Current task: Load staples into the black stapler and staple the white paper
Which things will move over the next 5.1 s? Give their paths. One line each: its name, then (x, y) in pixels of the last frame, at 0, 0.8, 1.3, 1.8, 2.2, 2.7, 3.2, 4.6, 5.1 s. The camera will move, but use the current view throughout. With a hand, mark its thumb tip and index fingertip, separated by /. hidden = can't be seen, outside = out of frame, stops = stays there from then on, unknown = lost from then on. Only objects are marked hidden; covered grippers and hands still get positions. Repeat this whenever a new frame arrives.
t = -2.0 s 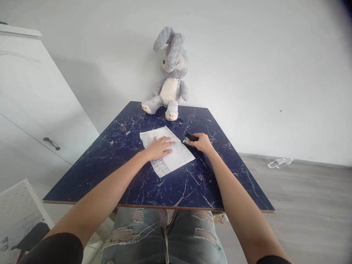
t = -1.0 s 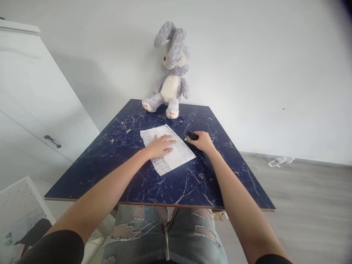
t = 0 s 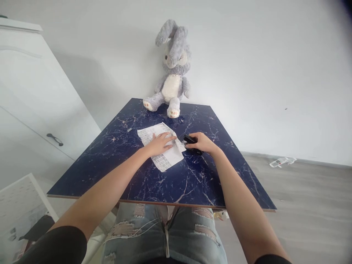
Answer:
black stapler: (191, 142) (197, 159) (198, 159) (198, 159) (191, 159) (188, 158) (182, 152) (184, 139) (173, 146)
white printed paper: (162, 146) (161, 146) (160, 145) (161, 146) (160, 145) (159, 145) (160, 148) (172, 158) (167, 160)
strip of staples: (131, 129) (131, 129) (131, 129) (131, 129) (131, 129) (131, 129) (131, 129) (131, 129) (143, 128)
left hand: (173, 145)/(177, 138) (178, 158)/(184, 144) (178, 160)/(181, 144) (177, 163)/(182, 145) (178, 158)/(182, 145) (177, 156)/(182, 145) (177, 161)/(183, 144) (176, 170)/(181, 156) (130, 132)/(130, 128)
right hand: (187, 146)/(190, 145) (193, 164)/(196, 161) (189, 162)/(196, 159) (188, 163)/(195, 159) (183, 162)/(190, 159) (181, 160)/(182, 154) (173, 148)/(175, 149) (183, 139)/(187, 140) (173, 151)/(173, 147)

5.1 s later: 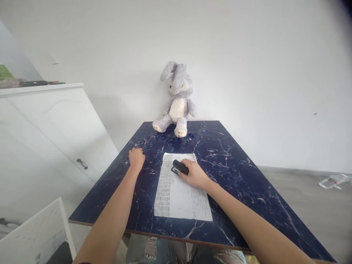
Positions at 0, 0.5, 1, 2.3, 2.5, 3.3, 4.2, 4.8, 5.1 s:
black stapler: (180, 169) (183, 170) (181, 169) (165, 175) (171, 171) (183, 164) (179, 165) (184, 162) (184, 170)
strip of staples: (152, 151) (163, 149) (151, 150) (149, 152) stops
left hand: (141, 155)/(142, 150) (162, 151)/(165, 148) (151, 151)/(154, 149) (149, 151)/(153, 150) (151, 152)/(154, 150) (170, 161)/(175, 159) (175, 154)/(175, 154) (166, 150)/(168, 149) (182, 163)/(181, 161)
right hand: (181, 174)/(181, 170) (184, 179)/(179, 170) (184, 177)/(177, 168) (175, 184)/(166, 178) (179, 180)/(171, 172) (189, 172)/(181, 155) (188, 169)/(177, 161) (189, 169)/(186, 163) (184, 164)/(183, 156)

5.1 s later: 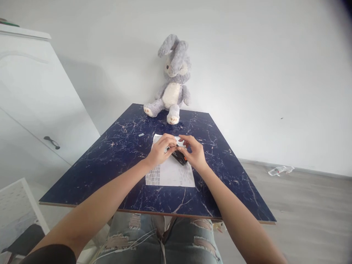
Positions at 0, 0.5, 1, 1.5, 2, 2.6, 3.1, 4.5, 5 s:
black stapler: (179, 155) (179, 155) (179, 155) (176, 150) (175, 151) (176, 151) (182, 150) (191, 148) (177, 155)
white printed paper: (169, 161) (169, 161) (169, 161) (169, 161) (169, 161) (169, 161) (169, 161) (161, 149) (154, 148)
strip of staples: (141, 135) (142, 130) (146, 129) (161, 135) hidden hidden hidden hidden hidden
strip of staples: (178, 142) (194, 147) hidden hidden hidden hidden hidden hidden hidden
left hand: (176, 147)/(176, 145) (145, 130)/(147, 129) (146, 133)/(147, 132) (164, 136)/(164, 136) (167, 146)/(169, 146) (167, 148)/(170, 148) (162, 149)/(167, 147) (164, 144)/(162, 138) (168, 148)/(171, 142)
right hand: (178, 148)/(178, 141) (194, 144)/(195, 145) (186, 144)/(184, 140) (177, 154)/(173, 144) (178, 154)/(173, 144) (178, 154)/(173, 145) (182, 151)/(178, 143) (189, 150)/(188, 143) (176, 159)/(175, 152)

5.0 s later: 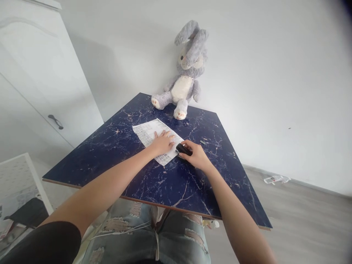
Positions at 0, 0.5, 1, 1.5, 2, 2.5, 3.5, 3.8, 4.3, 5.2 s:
black stapler: (185, 150) (180, 151) (180, 150) (177, 152) (200, 147) (185, 143) (178, 139) (150, 130) (144, 128) (142, 140)
white printed paper: (158, 140) (159, 144) (160, 143) (161, 142) (170, 157) (169, 172) (138, 157) stops
strip of staples: hidden hidden hidden hidden hidden hidden hidden (123, 111) (133, 116) (147, 122)
left hand: (173, 142)/(176, 137) (173, 144)/(177, 140) (170, 141)/(172, 135) (162, 134)/(156, 127) (171, 145)/(171, 138) (178, 155)/(177, 150) (139, 110)/(139, 114) (135, 112)/(134, 117) (134, 128)/(137, 127) (133, 124)/(136, 124)
right hand: (181, 154)/(181, 147) (181, 144)/(180, 149) (177, 147)/(178, 150) (172, 151)/(176, 150) (200, 144)/(202, 140) (184, 142)/(185, 138) (174, 138)/(174, 136) (146, 130)/(146, 129) (140, 127)/(140, 127) (148, 132)/(144, 134)

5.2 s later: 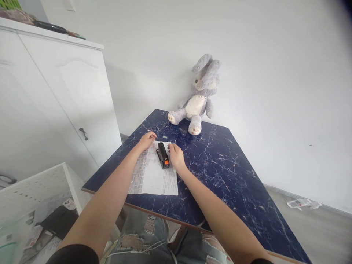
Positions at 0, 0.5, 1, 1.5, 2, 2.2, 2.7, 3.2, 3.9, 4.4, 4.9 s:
black stapler: (163, 155) (178, 156) (208, 160) (201, 166) (194, 162) (197, 158) (195, 155) (196, 162) (197, 165) stops
white printed paper: (156, 169) (156, 169) (199, 174) (190, 175) (193, 175) stops
strip of staples: (165, 137) (165, 137) (165, 137) (165, 137) (165, 137) (165, 137) (165, 137) (165, 137) hidden hidden (181, 145)
left hand: (154, 139)/(156, 138) (161, 140)/(164, 142) (192, 157)/(194, 152) (187, 149)/(189, 149) (188, 141)/(189, 146) (188, 139)/(190, 143) (196, 148)/(196, 150) (193, 144)/(192, 143) (172, 138)/(172, 134) (166, 140)/(170, 138) (191, 145)/(188, 145)
right hand: (169, 147)/(164, 149) (183, 158)/(179, 157) (210, 164)/(206, 154) (208, 178)/(201, 168) (199, 171)/(197, 165) (201, 164)/(196, 156) (203, 160)/(195, 154) (198, 165)/(198, 156) (221, 154)/(218, 152) (214, 154)/(211, 151) (198, 166)/(200, 166)

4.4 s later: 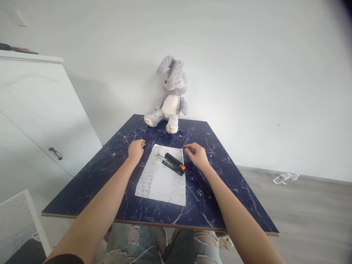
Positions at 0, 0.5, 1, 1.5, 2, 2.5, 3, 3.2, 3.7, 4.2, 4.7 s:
black stapler: (174, 164) (173, 163) (174, 162) (173, 162) (173, 162) (177, 160) (174, 166) (179, 156) (193, 153) (189, 161) (198, 163)
white printed paper: (163, 174) (163, 174) (163, 174) (163, 174) (163, 174) (163, 174) (163, 174) (163, 174) (164, 167) (164, 165) (164, 164)
strip of staples: hidden (154, 147) (154, 148) (156, 154) (156, 155) hidden hidden hidden hidden hidden hidden
left hand: (142, 145)/(147, 142) (162, 145)/(162, 145) (164, 149)/(164, 149) (163, 159)/(165, 157) (164, 159)/(165, 157) (162, 158)/(165, 156) (169, 170)/(170, 160) (167, 153)/(166, 152) (166, 161)/(167, 151) (166, 158)/(163, 149) (181, 181)/(188, 172)
right hand: (187, 149)/(184, 147) (172, 164)/(174, 164) (173, 164)/(174, 163) (173, 164)/(174, 163) (173, 164)/(175, 164) (176, 159)/(179, 161) (171, 166)/(176, 166) (178, 154)/(182, 157) (190, 153)/(194, 155) (186, 163)/(190, 162) (194, 164)/(200, 164)

